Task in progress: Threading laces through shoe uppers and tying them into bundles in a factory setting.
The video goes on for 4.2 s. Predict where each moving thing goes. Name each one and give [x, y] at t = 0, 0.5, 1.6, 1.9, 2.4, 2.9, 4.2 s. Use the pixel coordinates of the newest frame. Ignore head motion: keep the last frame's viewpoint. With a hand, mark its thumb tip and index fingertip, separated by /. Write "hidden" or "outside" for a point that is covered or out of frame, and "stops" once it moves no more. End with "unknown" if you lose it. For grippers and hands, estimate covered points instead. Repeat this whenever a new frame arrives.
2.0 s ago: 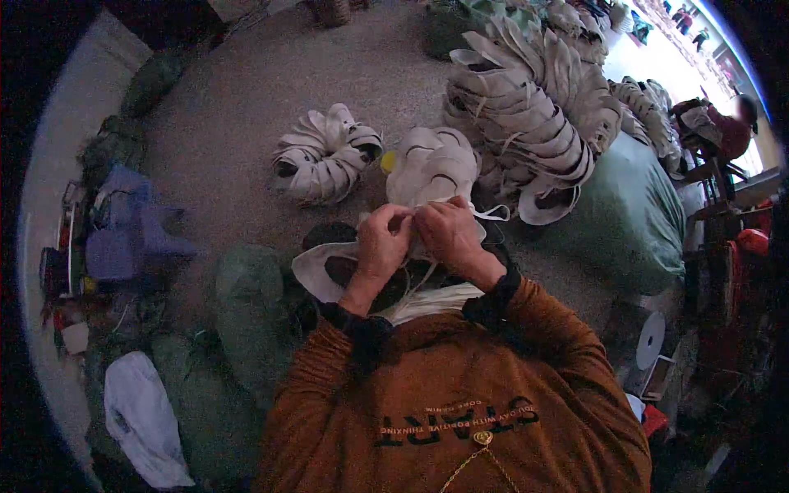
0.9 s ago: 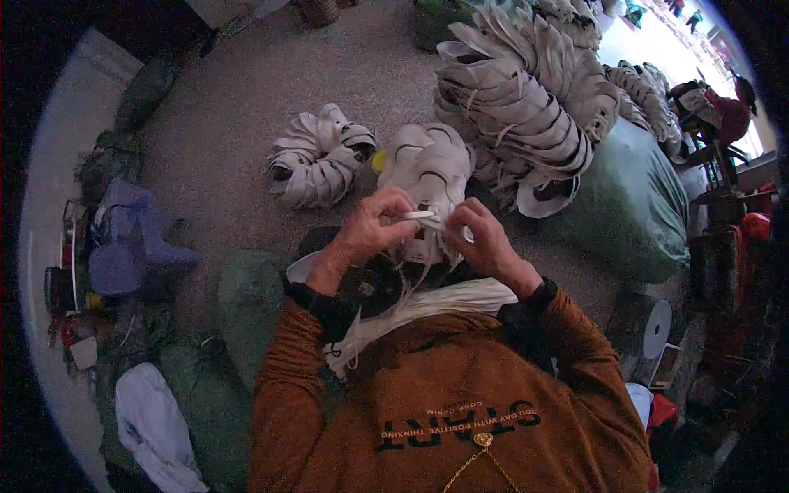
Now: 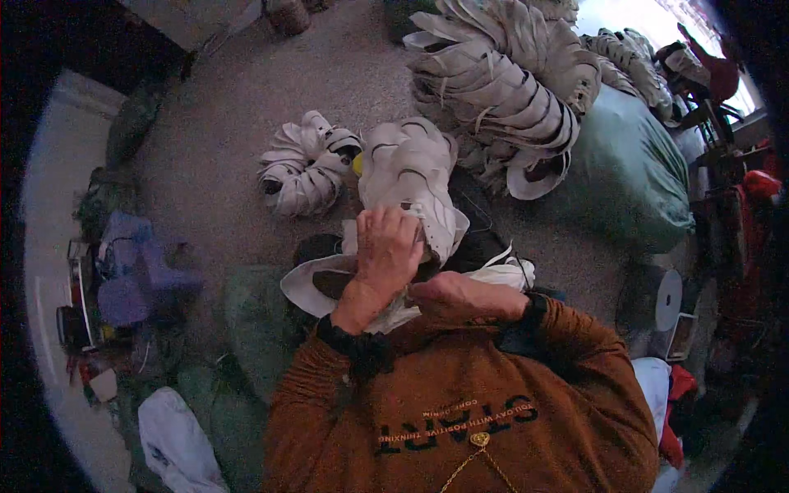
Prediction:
white shoelace: [413, 265] [411, 269] [424, 220] [448, 207] [466, 211] [419, 211] [406, 217]
white shoe upper: [417, 207] [417, 207] [410, 218] [413, 212] [410, 204] [411, 201] [403, 198]
left hand: [421, 242]/[415, 226] [405, 223]/[404, 210] [247, 269]/[248, 265] [296, 255]/[296, 245] [427, 247]/[422, 235] [435, 238]/[422, 221] [427, 237]/[419, 221]
right hand: [427, 312]/[418, 302] [435, 299]/[430, 292] [625, 180]/[619, 199] [643, 172]/[634, 177] [612, 152]/[603, 143] [455, 222]/[453, 226] [433, 232]/[440, 221]

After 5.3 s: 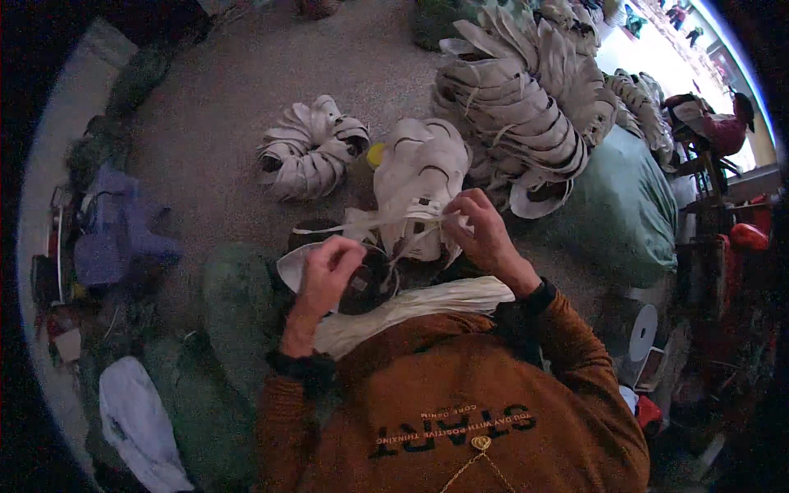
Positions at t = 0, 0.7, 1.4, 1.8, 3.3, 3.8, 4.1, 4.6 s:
white shoelace: [401, 222] [433, 227] [417, 225] [412, 221] [443, 209] [437, 207] [437, 217] [434, 202]
left hand: [359, 255]/[357, 256] [414, 219]/[412, 205] [405, 273]/[405, 265] [374, 326]/[371, 315] [388, 216]/[386, 211] [399, 211]/[397, 208] [408, 223]/[403, 215] [402, 226]/[400, 211]
right hand: [451, 222]/[453, 213] [460, 251]/[452, 244] [454, 245]/[456, 227] [450, 248]/[452, 215] [556, 185]/[547, 181] [524, 206]/[517, 201] [478, 224]/[472, 215] [421, 235]/[414, 217]

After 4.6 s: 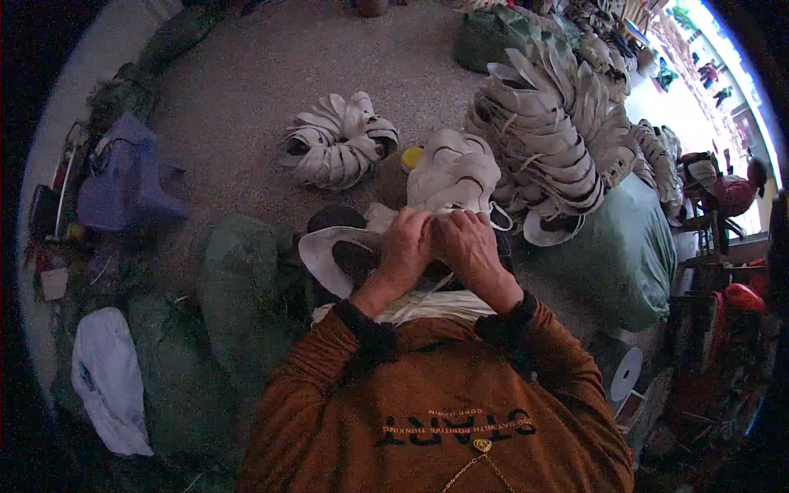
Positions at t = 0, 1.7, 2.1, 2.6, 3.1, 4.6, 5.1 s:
white shoelace: [462, 212] [451, 230] [449, 242] [456, 231] [444, 247] [345, 202] [437, 225]
white shoe upper: [450, 203] [452, 212] [453, 213] [453, 213] [456, 214] [453, 239] [447, 214]
left hand: [428, 228]/[428, 214] [431, 227]/[428, 210] [442, 239]/[443, 224] [455, 250]/[458, 235] [428, 248]/[429, 242] [463, 256]/[447, 228] [466, 274]/[463, 242]
right hand: [444, 240]/[441, 222] [471, 252]/[477, 252] [453, 291]/[452, 284] [446, 305]/[447, 299] [455, 299]/[453, 294] [381, 198]/[371, 194] [459, 241]/[469, 242]

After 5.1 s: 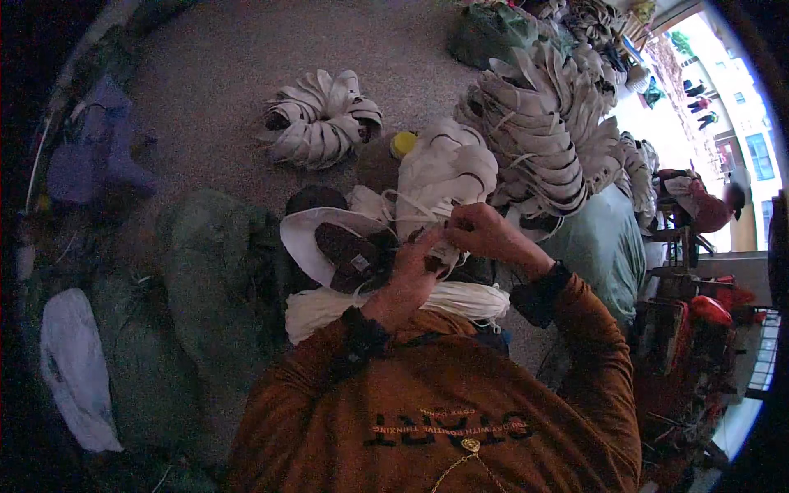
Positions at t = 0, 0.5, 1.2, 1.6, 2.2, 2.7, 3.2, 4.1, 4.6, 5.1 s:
white shoelace: [428, 214] [449, 227] [430, 215] [423, 218] [429, 218] [441, 226] [457, 242] [453, 224] [488, 242] [491, 245]
left hand: [451, 266]/[450, 234] [437, 263]/[442, 230] [444, 269]/[444, 233] [441, 234]/[438, 223] [443, 237]/[442, 228] [451, 274]/[453, 243] [429, 235]/[439, 233] [423, 253]/[441, 242] [403, 261]/[409, 261] [430, 238]/[433, 230]
right hand: [450, 233]/[458, 234] [491, 258]/[493, 261] [449, 217]/[449, 212] [453, 222]/[450, 215] [454, 223]/[454, 216] [462, 242]/[470, 241] [537, 295]/[540, 292] [467, 232]/[457, 243] [601, 255]/[590, 255] [655, 277]/[653, 265]

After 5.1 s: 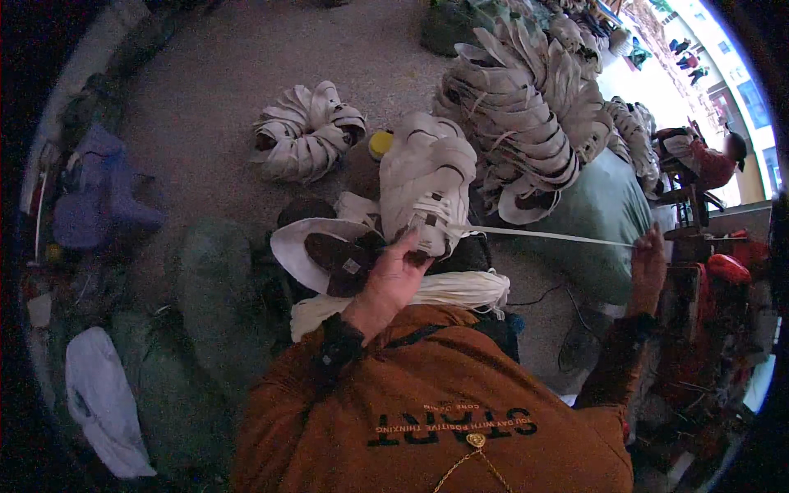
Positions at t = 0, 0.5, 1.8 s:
white shoelace: [481, 229] [429, 217] [426, 214]
left hand: [411, 233]/[415, 224] [415, 234]/[420, 228] [426, 266]/[432, 242]
right hand: [658, 235]/[654, 223] [445, 238]/[441, 237] [437, 227]/[438, 219]

